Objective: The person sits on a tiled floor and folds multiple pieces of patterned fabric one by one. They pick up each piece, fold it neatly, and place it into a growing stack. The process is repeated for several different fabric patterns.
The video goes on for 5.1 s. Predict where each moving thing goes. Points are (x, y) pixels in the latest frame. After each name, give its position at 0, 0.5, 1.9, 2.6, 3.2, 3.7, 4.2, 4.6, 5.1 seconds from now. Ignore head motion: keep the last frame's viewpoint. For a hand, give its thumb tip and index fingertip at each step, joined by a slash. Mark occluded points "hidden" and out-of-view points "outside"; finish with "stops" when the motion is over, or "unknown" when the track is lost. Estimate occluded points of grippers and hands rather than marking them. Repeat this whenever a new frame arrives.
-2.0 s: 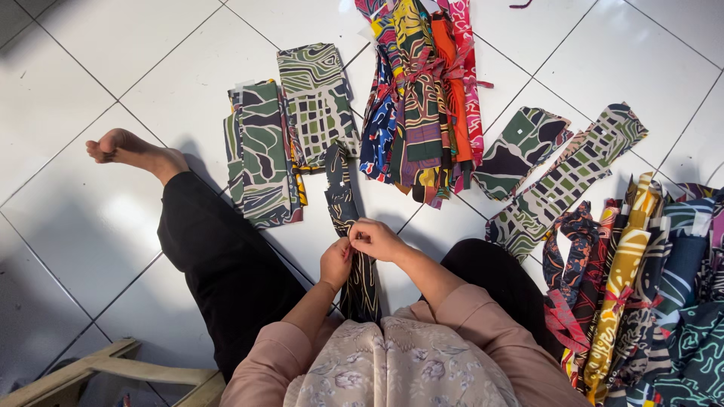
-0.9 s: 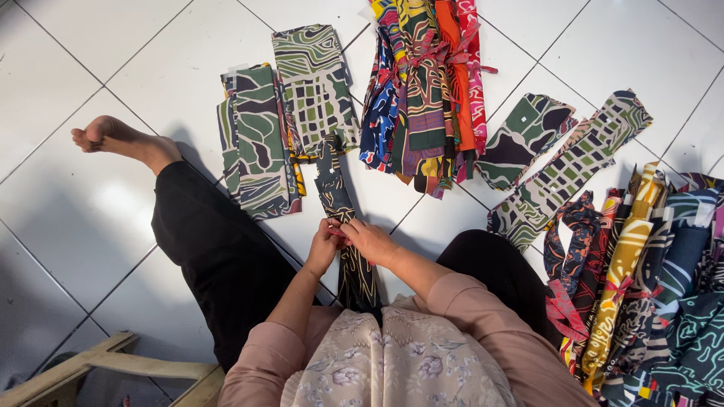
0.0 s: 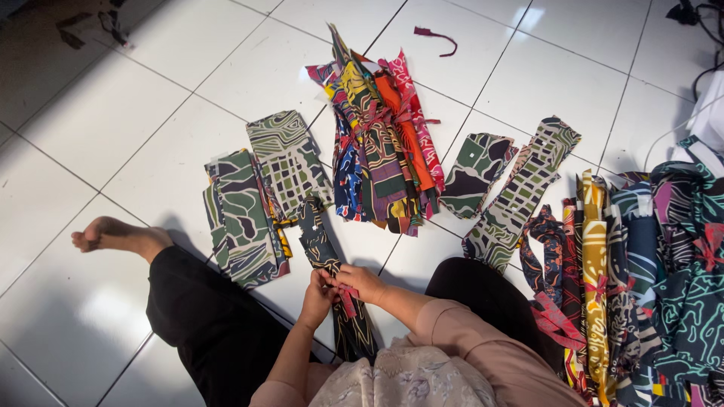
dark fabric bundle with gold lines: (336, 283) (332, 276) (232, 271) (208, 246) (563, 33) (486, 29) (382, 99) (391, 104) (393, 116)
red fabric tie: (344, 293) (341, 286) (273, 273) (286, 254) outside outside (380, 98) (388, 105) (387, 106)
left hand: (336, 288)/(329, 276) (333, 282)/(323, 277) (200, 260)/(208, 250) (190, 260)/(161, 247) (362, 341)/(356, 309) (357, 340)/(323, 293) (356, 333)/(320, 288) stops
right hand: (340, 287)/(339, 285) (344, 290)/(336, 284) (315, 337)/(312, 279) (325, 294)/(325, 251) (521, 110)/(552, 79) (469, 75)/(497, 40) (388, 164)/(401, 133) (392, 165)/(411, 136) (304, 203)/(308, 192)

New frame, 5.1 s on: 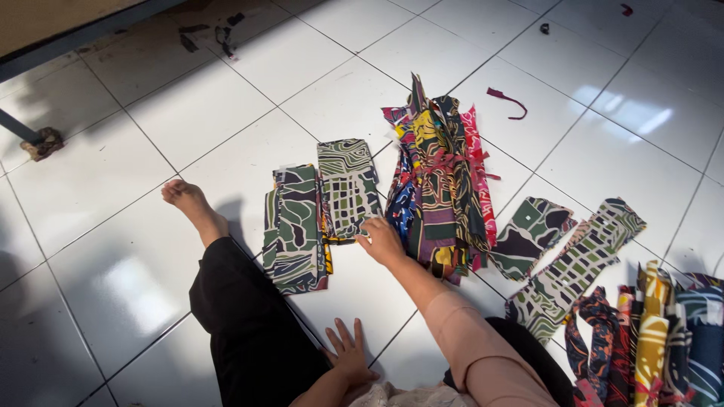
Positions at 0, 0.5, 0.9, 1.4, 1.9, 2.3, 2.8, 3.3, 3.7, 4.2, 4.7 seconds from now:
wide green grid-pattern fabric piece: (350, 189) (349, 187) (344, 194) (369, 313) (385, 302) (385, 302) (385, 302) (401, 379) (401, 378) (407, 389) (407, 389)
large green camouflage fabric piece: (294, 228) (294, 228) (294, 228) (294, 228) (292, 231) (289, 231) (360, 297) (361, 292) (363, 293) (372, 295) (362, 289)
left hand: (379, 380)/(355, 320) (382, 375)/(357, 323) (384, 379)/(359, 325) (340, 321)/(339, 313) (307, 270)/(304, 267) (297, 257)/(293, 260) (397, 344)/(391, 340) (363, 327)/(345, 306) (366, 342)/(337, 304) (369, 329)/(355, 319) (363, 326)/(347, 310)
right hand: (357, 236)/(362, 226) (349, 213)/(350, 210) (370, 216)/(370, 212) (375, 353)/(364, 319) (375, 347)/(364, 316) (367, 341)/(360, 314) (372, 307)/(362, 308) (386, 333)/(374, 309) (399, 321)/(396, 300) (405, 330)/(414, 309) (388, 335)/(396, 319)

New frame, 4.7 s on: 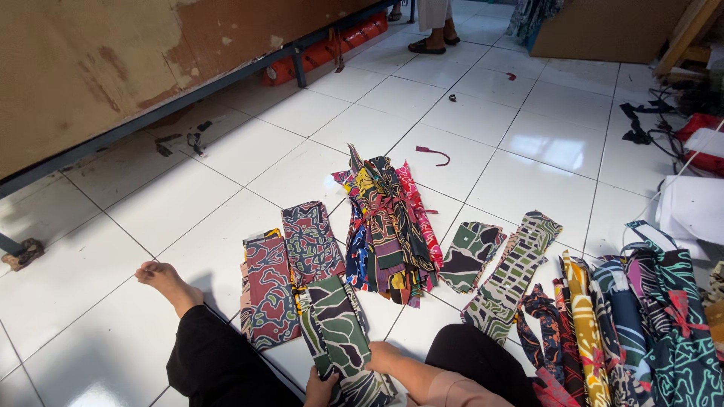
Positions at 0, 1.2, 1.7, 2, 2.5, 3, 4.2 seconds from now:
small green camouflage fabric piece: (471, 256) (471, 256) (471, 256) (471, 256) (471, 256) (475, 258) (488, 241)
long green grid-pattern fabric strip: (512, 275) (512, 275) (512, 275) (512, 275) (526, 283) (519, 276) (519, 276)
left hand: (341, 366)/(325, 354) outside (338, 378)/(377, 363) (357, 361)/(369, 348) (220, 294)/(192, 299) (182, 270)/(132, 281) (259, 399)/(242, 388)
right hand: (364, 368)/(370, 352) (368, 366)/(363, 362) (366, 351)/(369, 343) (370, 352)/(374, 344) (482, 287)/(482, 290) (444, 263)/(456, 268) (486, 246)/(492, 245)

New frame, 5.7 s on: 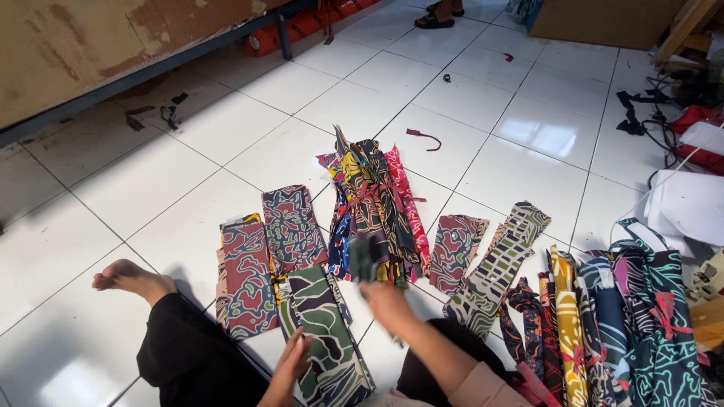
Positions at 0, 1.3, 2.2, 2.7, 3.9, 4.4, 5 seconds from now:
large green camouflage fabric piece: (318, 324) (317, 282) stops
small green camouflage fabric piece: (369, 258) (336, 339) (329, 328) stops
long green grid-pattern fabric strip: (500, 266) (500, 266) (525, 252) stops
left hand: (296, 340)/(301, 329) (324, 363)/(309, 351) (314, 354)/(299, 341) (315, 364)/(303, 353) (311, 365)/(298, 353) stops
right hand: (371, 297)/(359, 287) (393, 289)/(398, 286) (466, 307)/(470, 286) (481, 307)/(488, 297) (506, 291)/(504, 286) (486, 293)/(491, 291) (484, 303)/(486, 294)

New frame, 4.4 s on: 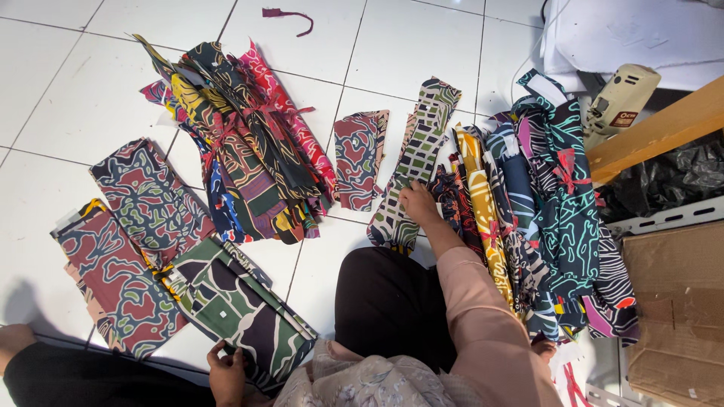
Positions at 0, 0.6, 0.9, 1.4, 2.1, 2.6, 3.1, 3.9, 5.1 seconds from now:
long green grid-pattern fabric strip: (417, 162) (419, 156) (421, 158) (430, 152) (423, 151) (425, 145) (423, 152) (433, 133) (234, 315)
left hand: (241, 345)/(223, 340) (240, 343)/(222, 339) (242, 344)/(222, 339) (240, 344)/(223, 340) (243, 345)/(226, 341) (243, 348)/(226, 344) (242, 347)/(226, 344) (238, 347)/(221, 343) (255, 338)/(250, 334)
right hand: (396, 201)/(400, 197) (398, 210)/(397, 200) (397, 209)/(394, 202) (406, 224)/(405, 213) (401, 220)/(399, 209) (389, 199)/(380, 195) (399, 205)/(386, 200) (405, 181)/(399, 182) (249, 282)/(246, 262)

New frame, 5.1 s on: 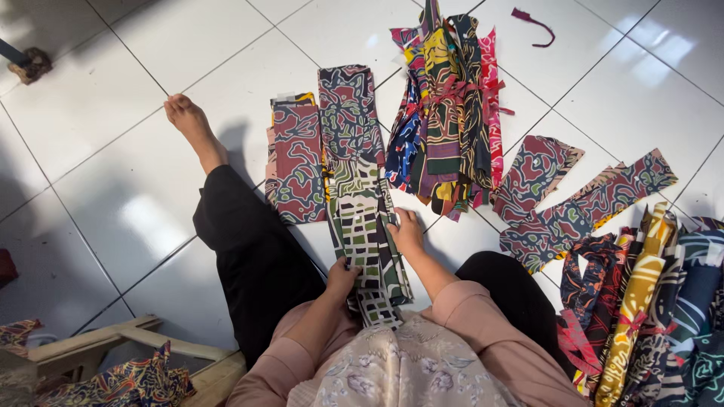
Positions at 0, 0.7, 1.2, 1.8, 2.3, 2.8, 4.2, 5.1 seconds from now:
long green grid-pattern fabric strip: (363, 237) (363, 229) (369, 236) (354, 233) (347, 233) (351, 232) (353, 210) (382, 224)
red fabric tie: hidden hidden hidden hidden hidden (579, 323) (467, 247) (347, 233)
left hand: (359, 266)/(355, 261) (358, 248)/(362, 248) (365, 258)/(356, 258) (360, 238)/(360, 242) (351, 238)/(349, 232) (358, 239)/(354, 232) (358, 248)/(358, 237) (383, 235)/(374, 226)
right hand: (384, 220)/(392, 203) (372, 283)/(369, 280) (380, 253)/(393, 233) (363, 264)/(360, 241) (370, 269)/(378, 246) (582, 319)/(596, 319) (368, 236)/(369, 222) (408, 229)/(409, 228)

